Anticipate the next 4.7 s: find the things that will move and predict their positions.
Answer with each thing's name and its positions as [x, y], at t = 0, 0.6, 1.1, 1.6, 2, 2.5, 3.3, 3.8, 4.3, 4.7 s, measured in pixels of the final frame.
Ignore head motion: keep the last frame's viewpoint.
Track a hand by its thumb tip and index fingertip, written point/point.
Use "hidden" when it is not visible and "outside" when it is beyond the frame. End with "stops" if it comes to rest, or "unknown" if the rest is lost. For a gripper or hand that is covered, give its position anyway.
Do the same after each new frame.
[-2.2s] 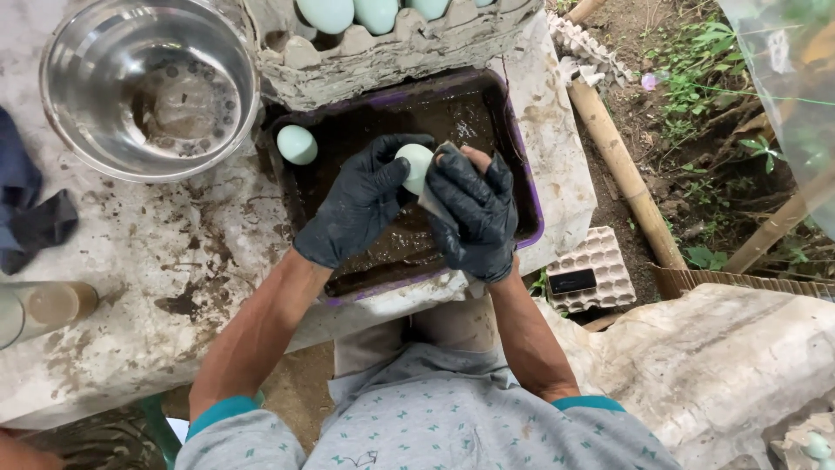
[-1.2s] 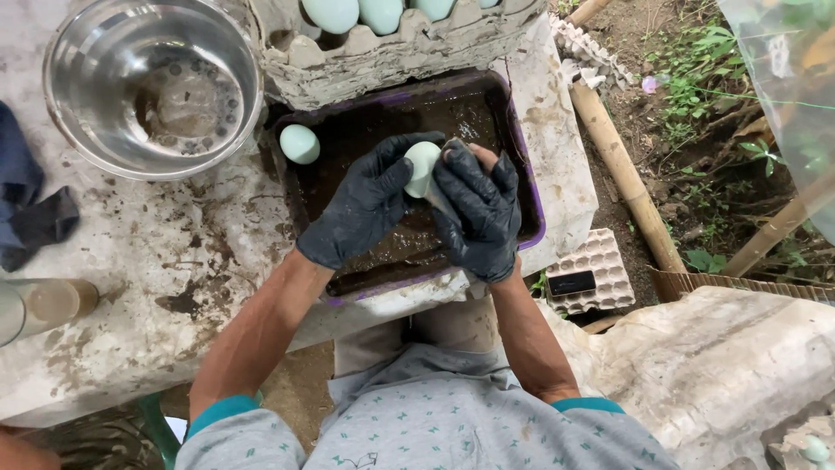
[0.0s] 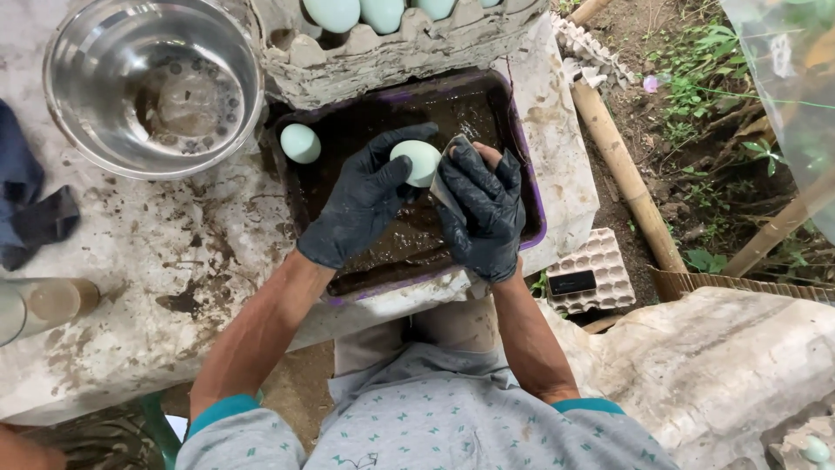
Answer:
pale blue-green egg: [416, 163] [424, 173] [423, 172] [428, 180] [420, 164] [428, 173] [418, 159] [426, 168] [431, 182] [419, 162]
gray piece of sandpaper: [444, 185] [438, 194] [443, 191] [452, 177] [438, 195] [434, 203] [439, 194] [429, 207] [452, 184] [420, 211]
left hand: [417, 154]/[424, 126] [419, 156]/[436, 130] [420, 161]/[434, 132] [429, 178]/[441, 151] [419, 159]/[432, 124] [427, 171]/[439, 140] [408, 155]/[424, 124] [424, 168]/[431, 130] [426, 181]/[439, 148] [412, 159]/[426, 127]
right hand: [437, 204]/[443, 167] [429, 209]/[432, 173] [429, 206]/[437, 168] [441, 193]/[450, 151] [433, 201]/[433, 175] [429, 215]/[426, 183] [438, 209]/[439, 174] [430, 216]/[426, 188] [440, 203]/[449, 165] [421, 218]/[418, 192]

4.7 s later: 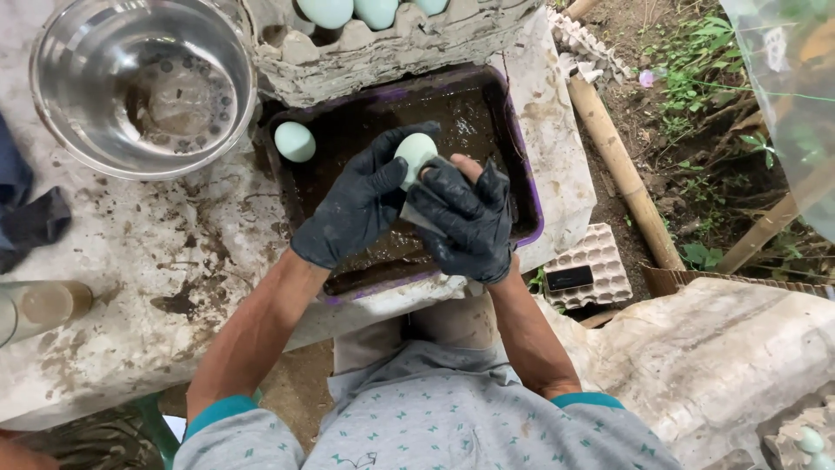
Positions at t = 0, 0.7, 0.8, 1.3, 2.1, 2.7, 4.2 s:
pale blue-green egg: [416, 159] [428, 168] [431, 182] [416, 161] [427, 187] [415, 158] [432, 190]
gray piece of sandpaper: [417, 209] [423, 211] [434, 203] [435, 198] [434, 204] [418, 210] [455, 181]
left hand: [409, 157]/[423, 124] [421, 166]/[433, 129] [425, 184]/[435, 148] [409, 157]/[424, 124] [439, 189]/[444, 139] [403, 158]/[418, 129] [427, 177]/[445, 146]
right hand: [419, 216]/[416, 189] [423, 216]/[418, 186] [430, 214]/[429, 181] [435, 216]/[433, 183] [431, 218]/[433, 178] [421, 219]/[418, 191] [447, 204]/[449, 158]

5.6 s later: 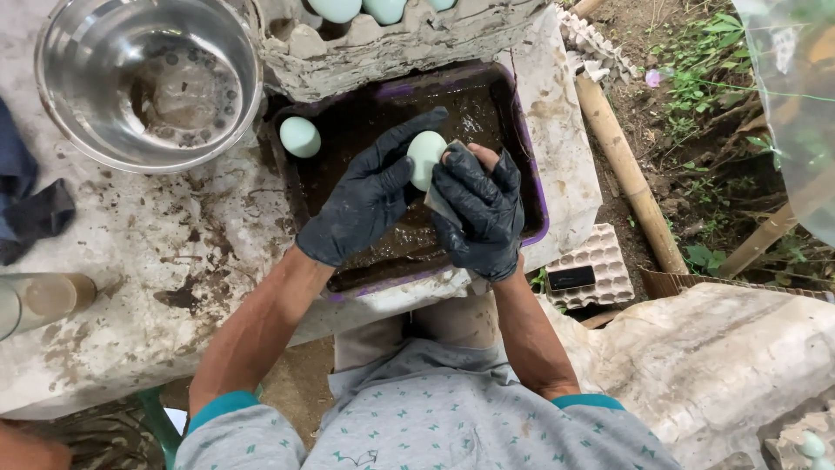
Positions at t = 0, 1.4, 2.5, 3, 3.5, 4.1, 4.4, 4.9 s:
gray piece of sandpaper: [438, 197] [434, 195] [423, 203] [437, 193] [416, 209] [423, 202] [438, 193] [441, 191]
left hand: [418, 157]/[431, 120] [414, 154]/[420, 127] [420, 150]/[428, 127] [423, 146]/[434, 123] [424, 151]/[432, 134] [416, 147]/[427, 124] [402, 142]/[424, 133] [413, 147]/[433, 123]
right hand: [431, 208]/[435, 172] [428, 198]/[431, 176] [424, 210]/[421, 185] [432, 195]/[437, 172] [416, 216]/[414, 192] [426, 204]/[419, 183] [430, 196]/[435, 175] [438, 192]/[443, 167]

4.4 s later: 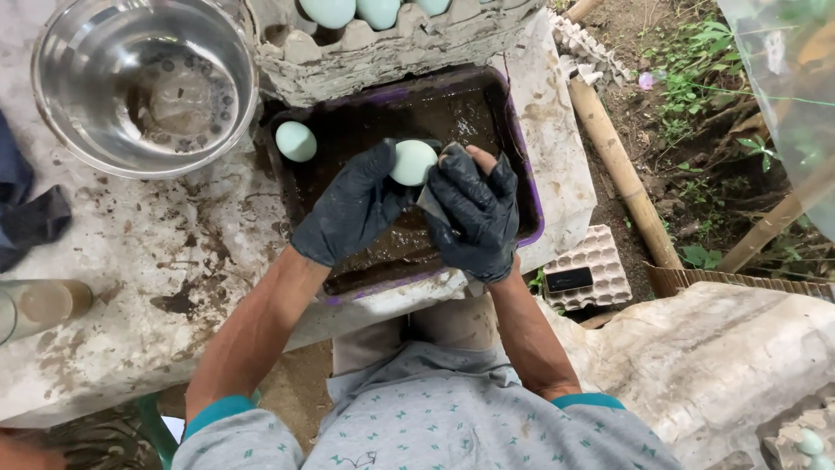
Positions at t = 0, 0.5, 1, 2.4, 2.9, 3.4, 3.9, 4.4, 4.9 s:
gray piece of sandpaper: [433, 197] [436, 195] [416, 211] [440, 192] [427, 199] [433, 196] [424, 204] [432, 199] [433, 200]
left hand: [397, 147]/[419, 137] [408, 152]/[427, 128] [410, 153]/[425, 132] [417, 159]/[424, 125] [422, 158]/[432, 127] [412, 155]/[421, 121] [410, 152]/[422, 121] [412, 157]/[426, 126] [420, 161]/[434, 133]
right hand: [425, 200]/[430, 179] [433, 195]/[438, 172] [417, 219]/[411, 194] [430, 202]/[435, 170] [422, 210]/[420, 181] [430, 204]/[426, 176] [419, 211]/[419, 183] [424, 209]/[425, 181] [426, 217]/[427, 182]

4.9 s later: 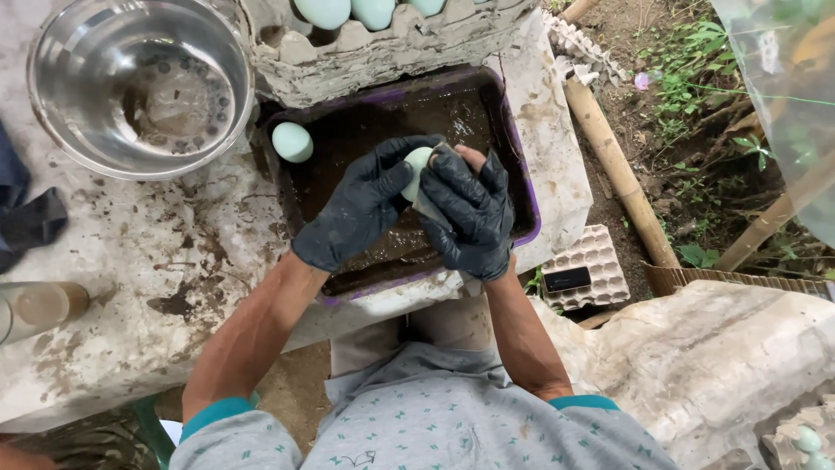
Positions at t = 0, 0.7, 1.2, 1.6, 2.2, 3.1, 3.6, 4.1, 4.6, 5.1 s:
pale blue-green egg: [420, 172] [422, 174] [410, 161] [424, 181] [417, 168] [417, 164] [415, 165] [415, 158] [429, 190] [414, 162]
gray piece of sandpaper: [429, 198] [421, 204] [426, 198] [447, 194] [422, 212] [423, 205] [426, 205] [414, 212] [435, 205] [425, 207]
left hand: [416, 160]/[430, 132] [418, 171]/[432, 141] [403, 154]/[418, 122] [430, 176]/[442, 142] [413, 160]/[430, 131] [409, 156]/[425, 125] [411, 158]/[428, 129] [401, 154]/[418, 124] [424, 185]/[438, 155] [407, 157]/[423, 124]
right hand: [423, 216]/[423, 181] [420, 215]/[416, 184] [429, 206]/[424, 183] [437, 207]/[442, 174] [425, 218]/[421, 196] [426, 209]/[422, 189] [425, 212]/[422, 192] [416, 217]/[411, 198] [431, 220]/[429, 186] [425, 212]/[425, 188]

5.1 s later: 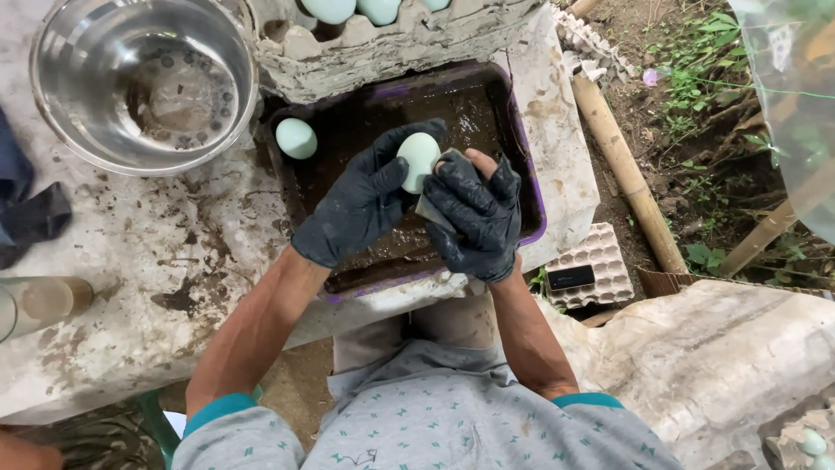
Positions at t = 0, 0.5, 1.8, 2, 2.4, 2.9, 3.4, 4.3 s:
pale blue-green egg: [419, 161] [414, 155] [429, 173] [427, 174] [424, 167] [414, 157] [307, 173] [307, 176]
gray piece of sandpaper: [429, 206] [424, 207] [445, 195] [440, 199] [441, 193] [450, 182] [448, 182] [429, 176]
left hand: [412, 156]/[428, 122] [397, 153]/[415, 122] [427, 170]/[440, 126] [436, 182]/[440, 137] [420, 160]/[432, 120] [415, 161]/[411, 115] [323, 192]/[293, 144] [327, 182]/[311, 149]
right hand: [429, 211]/[429, 186] [418, 211]/[417, 191] [435, 205]/[444, 172] [431, 212]/[434, 179] [430, 207]/[438, 170] [438, 200]/[447, 169] [444, 191]/[448, 167] [425, 192]/[428, 164]

